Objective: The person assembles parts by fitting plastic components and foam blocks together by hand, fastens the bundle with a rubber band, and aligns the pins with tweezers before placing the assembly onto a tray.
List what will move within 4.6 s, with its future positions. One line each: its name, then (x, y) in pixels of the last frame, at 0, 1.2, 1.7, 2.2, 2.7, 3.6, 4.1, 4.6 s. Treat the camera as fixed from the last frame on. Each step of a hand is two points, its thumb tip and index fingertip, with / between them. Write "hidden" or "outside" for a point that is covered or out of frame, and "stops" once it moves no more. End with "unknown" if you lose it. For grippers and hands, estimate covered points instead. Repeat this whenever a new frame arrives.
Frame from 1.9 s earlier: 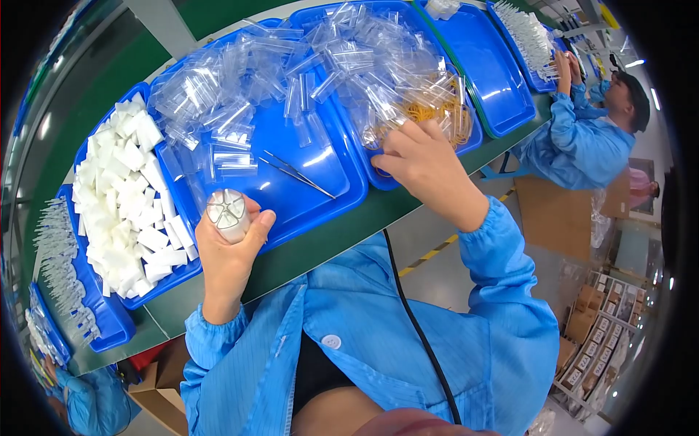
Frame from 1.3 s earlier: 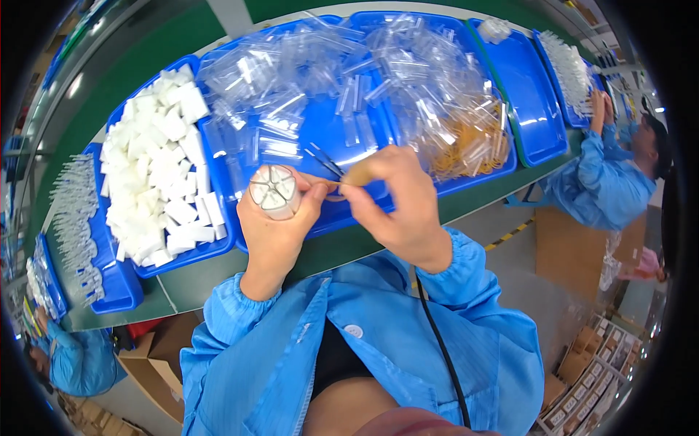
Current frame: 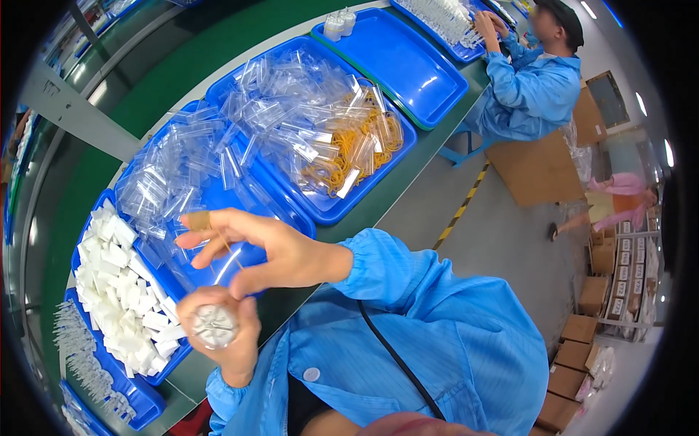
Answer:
white foam and clear plastic cylindrical assembly: (214, 325) (250, 268) (242, 283) (221, 281) (225, 264) (226, 290) (240, 279) (238, 285)
yellow rubber band: (218, 242) (248, 267) (239, 284) (220, 279) (222, 259) (223, 287) (236, 276) (231, 279)
left hand: (249, 297)/(202, 282) (263, 288)/(214, 244) (246, 303)/(206, 257) (219, 298)/(183, 255) (234, 294)/(196, 246) (246, 324)/(195, 278) (256, 304)/(217, 263) (249, 306)/(220, 268)
right hand: (229, 302)/(189, 221) (270, 291)/(239, 243) (261, 313)/(235, 262) (243, 302)/(217, 264) (249, 275)/(223, 232) (257, 302)/(219, 259) (265, 287)/(233, 241) (260, 294)/(231, 253)

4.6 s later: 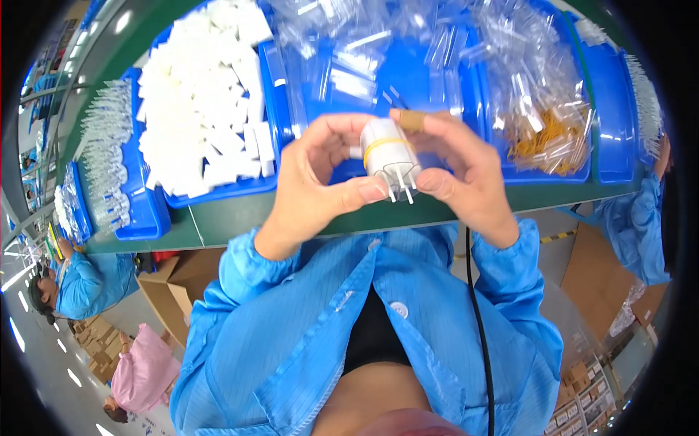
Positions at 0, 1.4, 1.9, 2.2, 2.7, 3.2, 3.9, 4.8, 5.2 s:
white foam and clear plastic cylindrical assembly: (389, 156) (337, 128) (375, 149) (379, 157) (378, 152) (385, 161) (388, 158) (392, 156) (365, 159)
yellow rubber band: (386, 144) (339, 145) (371, 168) (375, 176) (371, 167) (377, 172) (378, 168) (383, 167) (355, 170)
metal tweezers: (396, 100) (443, 122) (472, 94) (456, 104) (463, 86) (462, 110) (455, 115) (469, 108) (456, 96)
left hand: (387, 190)/(372, 122) (372, 141)/(353, 102) (407, 174)/(393, 131) (409, 187)/(401, 143) (412, 175)/(397, 127) (414, 183)/(398, 138) (411, 181)/(394, 135) (417, 179)/(399, 120) (394, 181)/(383, 132)
right hand: (410, 186)/(409, 117) (431, 130)/(432, 114) (470, 104)/(464, 63) (446, 118)/(435, 79) (475, 84)/(453, 57) (442, 129)/(442, 92) (444, 127)/(443, 93) (459, 119)/(453, 87) (438, 127)/(431, 91)

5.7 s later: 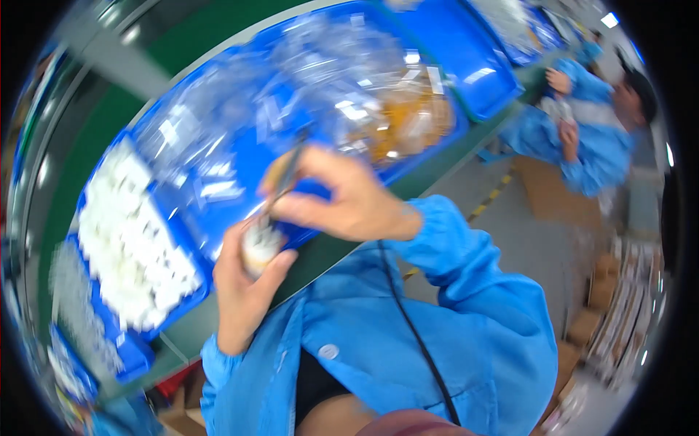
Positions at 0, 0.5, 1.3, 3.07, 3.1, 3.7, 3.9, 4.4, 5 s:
white foam and clear plastic cylindrical assembly: (261, 246) (264, 240) (262, 238) (268, 255) (267, 256) (246, 258) (251, 264) (251, 242) (269, 233)
yellow rubber band: (256, 261) (263, 251) (261, 248) (268, 252) (267, 253) (239, 253) (245, 258) (252, 255) (258, 244)
metal tweezers: (284, 180) (294, 178) (304, 166) (260, 175) stops
left hand: (293, 253)/(265, 219) (287, 242)/(254, 214) (291, 247)/(257, 208) (262, 265)/(232, 219) (259, 268)/(231, 225) (267, 290)/(209, 238) (269, 290)/(214, 236) (261, 253)/(226, 211) (284, 262)/(251, 222)
right hand: (280, 209)/(272, 184) (285, 193)/(278, 164) (301, 169)/(292, 145) (295, 271)/(255, 209) (296, 275)/(255, 212) (281, 285)/(237, 227) (288, 294)/(247, 237) (272, 279)/(242, 202) (287, 251)/(263, 202)

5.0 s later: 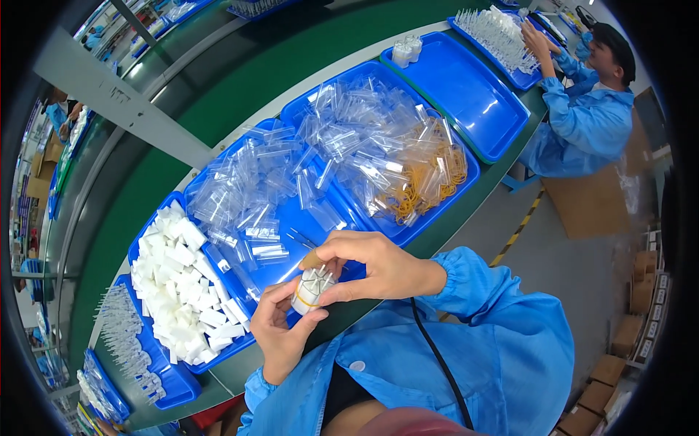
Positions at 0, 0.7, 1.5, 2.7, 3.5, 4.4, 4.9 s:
white foam and clear plastic cylindrical assembly: (312, 290) (304, 257) (309, 272) (311, 276) (287, 272) (323, 256) (321, 254)
yellow rubber band: (304, 299) (313, 256) (327, 269) hidden (311, 265) (322, 261) (328, 263)
left hand: (326, 312)/(297, 281) (332, 280)/(291, 262) (336, 290)/(306, 269) (326, 281)/(301, 276) (288, 273)/(307, 249) (307, 264)/(337, 251) (319, 270)/(334, 253)
right hand: (328, 304)/(306, 266) (333, 233)/(306, 218) (335, 254)/(303, 228) (336, 280)/(300, 254) (322, 237)/(303, 230) (328, 274)/(331, 228) (337, 229)/(317, 217)

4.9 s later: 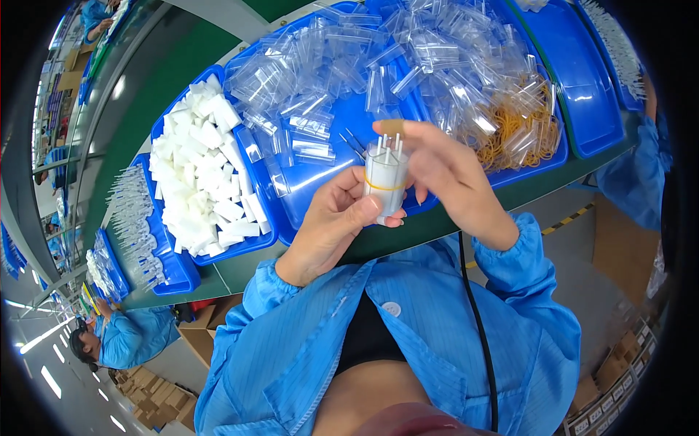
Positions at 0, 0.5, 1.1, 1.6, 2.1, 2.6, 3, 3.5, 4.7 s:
white foam and clear plastic cylindrical assembly: (384, 181) (397, 178) (373, 196) (385, 218) (596, 48) (579, 13) stops
yellow rubber band: (383, 187) (387, 168) (366, 185) (377, 215) (580, 40) hidden hidden hidden hidden
left hand: (370, 194)/(390, 175) (372, 190)/(399, 187) (385, 246)/(330, 162) (379, 249)/(356, 178) (365, 210)/(359, 186) (374, 208)/(376, 185) (386, 212)/(387, 201) (392, 228)/(363, 235) (375, 230)/(360, 236)
right hand: (412, 154)/(387, 127) (400, 166)/(387, 142) (393, 246)/(381, 152) (407, 239)/(382, 169) (581, 45)/(593, 40) (544, 25)/(552, 14) (607, 128)/(609, 117) unknown

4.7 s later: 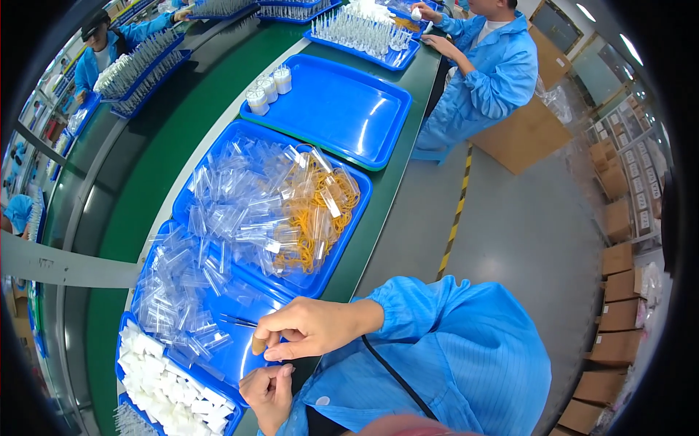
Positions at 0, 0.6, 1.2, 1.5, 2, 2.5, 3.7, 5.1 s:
clear plastic base with pins: hidden hidden hidden hidden hidden hidden (154, 435) (245, 379)
left hand: (285, 362)/(283, 371) (264, 389)/(254, 382) (204, 435)/outside (210, 419)/outside (216, 423)/(188, 434) (206, 422)/(185, 433) outside (259, 392)/(248, 388)
right hand: (272, 358)/(261, 347) (266, 357)/(249, 350) (149, 405)/(136, 398) (155, 406)/(140, 397) (146, 402)/(130, 395) (143, 397)/(137, 395) (228, 392)/(221, 397) (232, 344)/(215, 332)

